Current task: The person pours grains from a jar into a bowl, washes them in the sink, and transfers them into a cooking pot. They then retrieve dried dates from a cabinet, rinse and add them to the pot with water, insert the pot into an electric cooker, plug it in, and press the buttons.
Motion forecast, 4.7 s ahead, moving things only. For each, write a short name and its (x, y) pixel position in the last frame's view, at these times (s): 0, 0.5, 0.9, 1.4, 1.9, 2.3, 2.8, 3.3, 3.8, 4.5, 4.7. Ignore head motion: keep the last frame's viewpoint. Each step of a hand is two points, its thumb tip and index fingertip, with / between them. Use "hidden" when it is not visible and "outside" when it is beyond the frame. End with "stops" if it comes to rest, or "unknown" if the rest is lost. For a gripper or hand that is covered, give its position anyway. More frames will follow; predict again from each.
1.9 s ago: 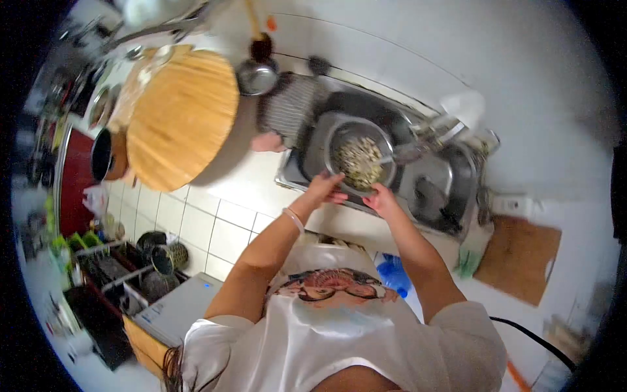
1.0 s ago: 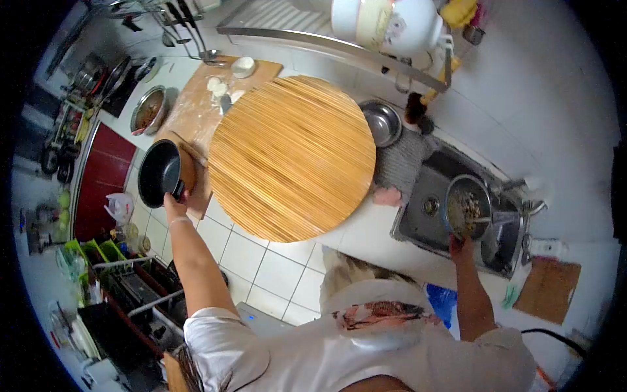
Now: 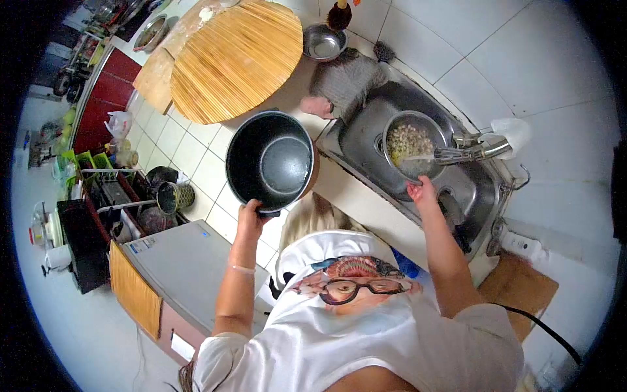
steel mixing bowl with blue outside: (413, 145) (413, 151) (406, 152) (410, 148) (395, 148) (390, 149) (392, 147) (395, 148) (397, 147) (394, 142) (393, 140)
black inner cooking pot: (271, 161) (282, 145) (290, 137) stops
left hand: (259, 201)/(265, 198) (275, 182)/(278, 177) (298, 191)/(305, 195) (388, 161)/(388, 165) (373, 162)/(372, 163) (368, 165)/(367, 165) (372, 163)/(372, 156) (373, 158)/(373, 147) (376, 156)/(376, 144) (373, 149)/(373, 136) (372, 146)/(368, 133)
right hand: (419, 175)/(414, 177) (418, 182)/(418, 183) (408, 181)/(406, 184) (419, 180)/(420, 185) (469, 148)/(458, 144) (449, 158)/(445, 155) (407, 147)/(413, 135) (401, 147)/(409, 132) (399, 145)/(410, 131) (397, 142)/(411, 130) (396, 140)/(411, 128)

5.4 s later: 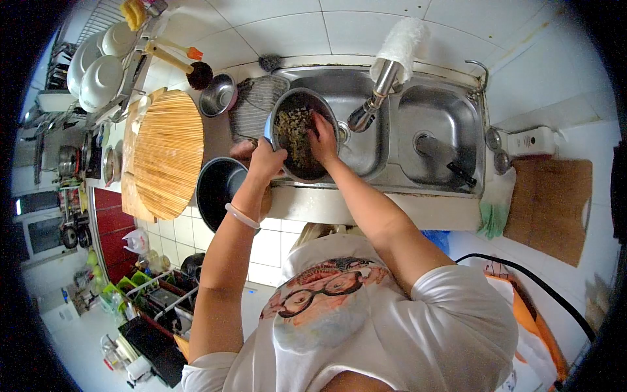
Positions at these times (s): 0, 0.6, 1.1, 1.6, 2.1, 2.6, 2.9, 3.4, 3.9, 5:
steel mixing bowl with blue outside: (304, 135) (300, 132) (300, 131) (301, 137) (298, 130) (293, 123) (291, 120) (289, 114) (287, 106) (301, 135)
left hand: (280, 153)/(269, 144) (280, 147)/(265, 139) (279, 148)/(263, 139) (281, 167)/(280, 154) (281, 160)/(272, 145) (276, 155)/(265, 138) (273, 152)/(256, 132) (269, 148)/(247, 125) (266, 142)/(243, 113) (284, 167)/(273, 152)
right hand: (310, 132)/(315, 113) (307, 129)/(314, 110) (306, 127)/(312, 109) (305, 145)/(304, 126) (313, 128)/(315, 109) (301, 121)/(307, 100) (297, 118)/(305, 97) (292, 110)/(305, 90) (290, 100)/(303, 82) (306, 131)/(312, 112)

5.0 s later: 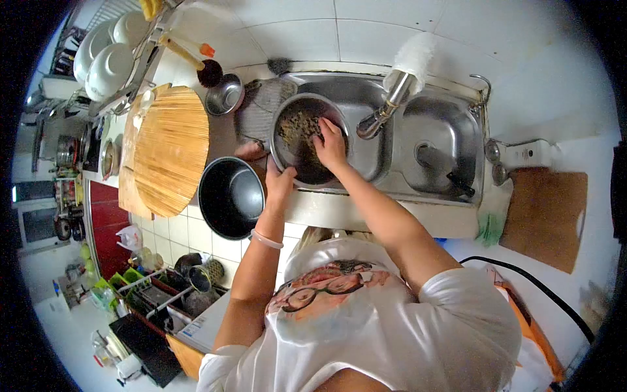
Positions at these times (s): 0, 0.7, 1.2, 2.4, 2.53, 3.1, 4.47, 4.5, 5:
steel mixing bowl with blue outside: (310, 139) (274, 169) (214, 193) (206, 208) (206, 207) (253, 120) stops
left hand: (292, 169)/(281, 155) (258, 212)/(259, 200) (213, 233)/(201, 223) (207, 247)/(192, 237) (212, 244)/(209, 235) (228, 176)/(230, 167) (82, 81)/(77, 95) (82, 83)/(82, 92) (86, 86)/(94, 80)
right hand: (315, 135)/(321, 117) (259, 180)/(249, 175) (235, 156)/(230, 151) (257, 152)/(253, 149) (254, 158)/(251, 154) (288, 111)/(288, 117) (296, 129)/(302, 131) (296, 128)/(301, 131) (139, 99)/(140, 67)

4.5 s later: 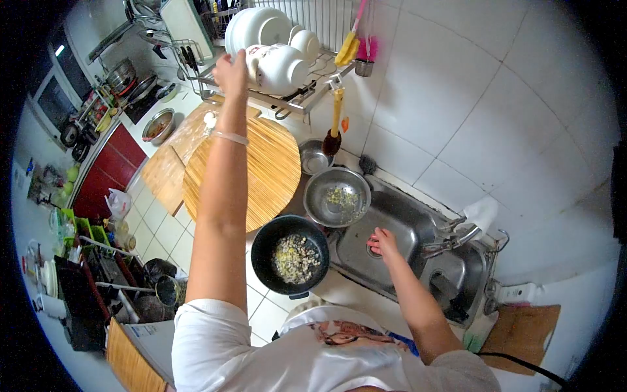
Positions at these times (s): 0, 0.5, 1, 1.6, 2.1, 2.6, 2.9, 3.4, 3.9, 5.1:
small cream bowl: (257, 68) (257, 68) hidden hidden hidden (277, 61) (273, 59) (361, 102) (396, 277) (399, 253)
white floral ceramic bowl: (285, 69) (285, 69) (271, 61) (292, 45) (319, 33) (301, 44) (314, 48) (314, 48) (314, 48) hidden
left hand: (249, 50)/(234, 55) (245, 56)/(251, 59) (253, 66)/(242, 62) (278, 52)/(267, 42) (315, 38)/(307, 36) (283, 66)/(260, 53) (281, 64)/(254, 46) (367, 154)/(390, 122) (387, 271)/(389, 268) (392, 260)/(391, 256)
right hand: (376, 228)/(375, 231) (331, 140)/(349, 116) (260, 87)/(273, 39) (281, 65)/(296, 30) (309, 47)/(317, 24) (295, 39)/(303, 34) (287, 53)/(288, 72) (395, 92)/(367, 98) (417, 267)/(411, 267) (439, 239)/(440, 237)

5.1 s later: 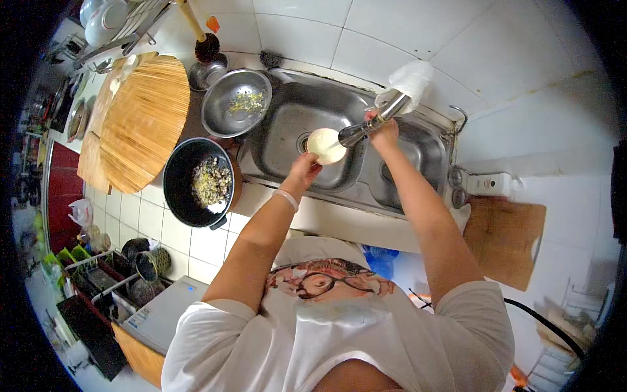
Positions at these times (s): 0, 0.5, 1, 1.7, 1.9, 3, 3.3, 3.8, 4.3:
small cream bowl: (326, 146) (326, 148) (333, 150) (300, 137) (258, 109) (237, 85) (296, 117) (333, 145) (327, 153)
left hand: (316, 156)/(315, 151) (318, 158)/(317, 152) (324, 160)/(323, 153) (288, 150)/(289, 142) (246, 123)/(248, 115) (236, 103)/(231, 79) (287, 123)/(276, 106) (321, 152)/(322, 143) (318, 158)/(318, 154)
right hand: (368, 120)/(369, 117) (372, 134)/(375, 135) (370, 132)/(373, 129) (384, 130)/(385, 122) (386, 129)/(390, 127) (383, 125)/(385, 120) (382, 124)/(382, 122) (369, 127)/(370, 122) (371, 133)/(369, 124)

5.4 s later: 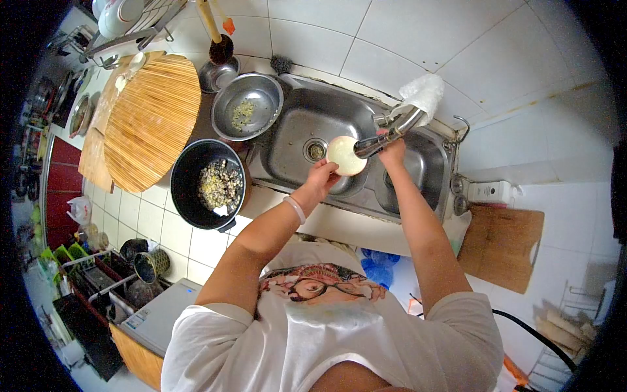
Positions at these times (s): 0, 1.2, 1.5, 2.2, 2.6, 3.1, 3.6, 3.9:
small cream bowl: (346, 156) (251, 106) (250, 105) (287, 100) (341, 156) (340, 156) (341, 158) (342, 162)
left hand: (336, 164)/(336, 158) (242, 116)/(242, 112) (244, 107)/(241, 106) (284, 119)/(272, 91) (328, 163)/(329, 157) (330, 165)/(329, 159) stops
right hand: (378, 142)/(379, 133) (396, 142)/(401, 140) (393, 143)/(395, 135) (393, 134)/(394, 129) (380, 134)/(380, 132) (379, 139)/(380, 134) (386, 147)/(389, 144) (387, 146)/(389, 143)

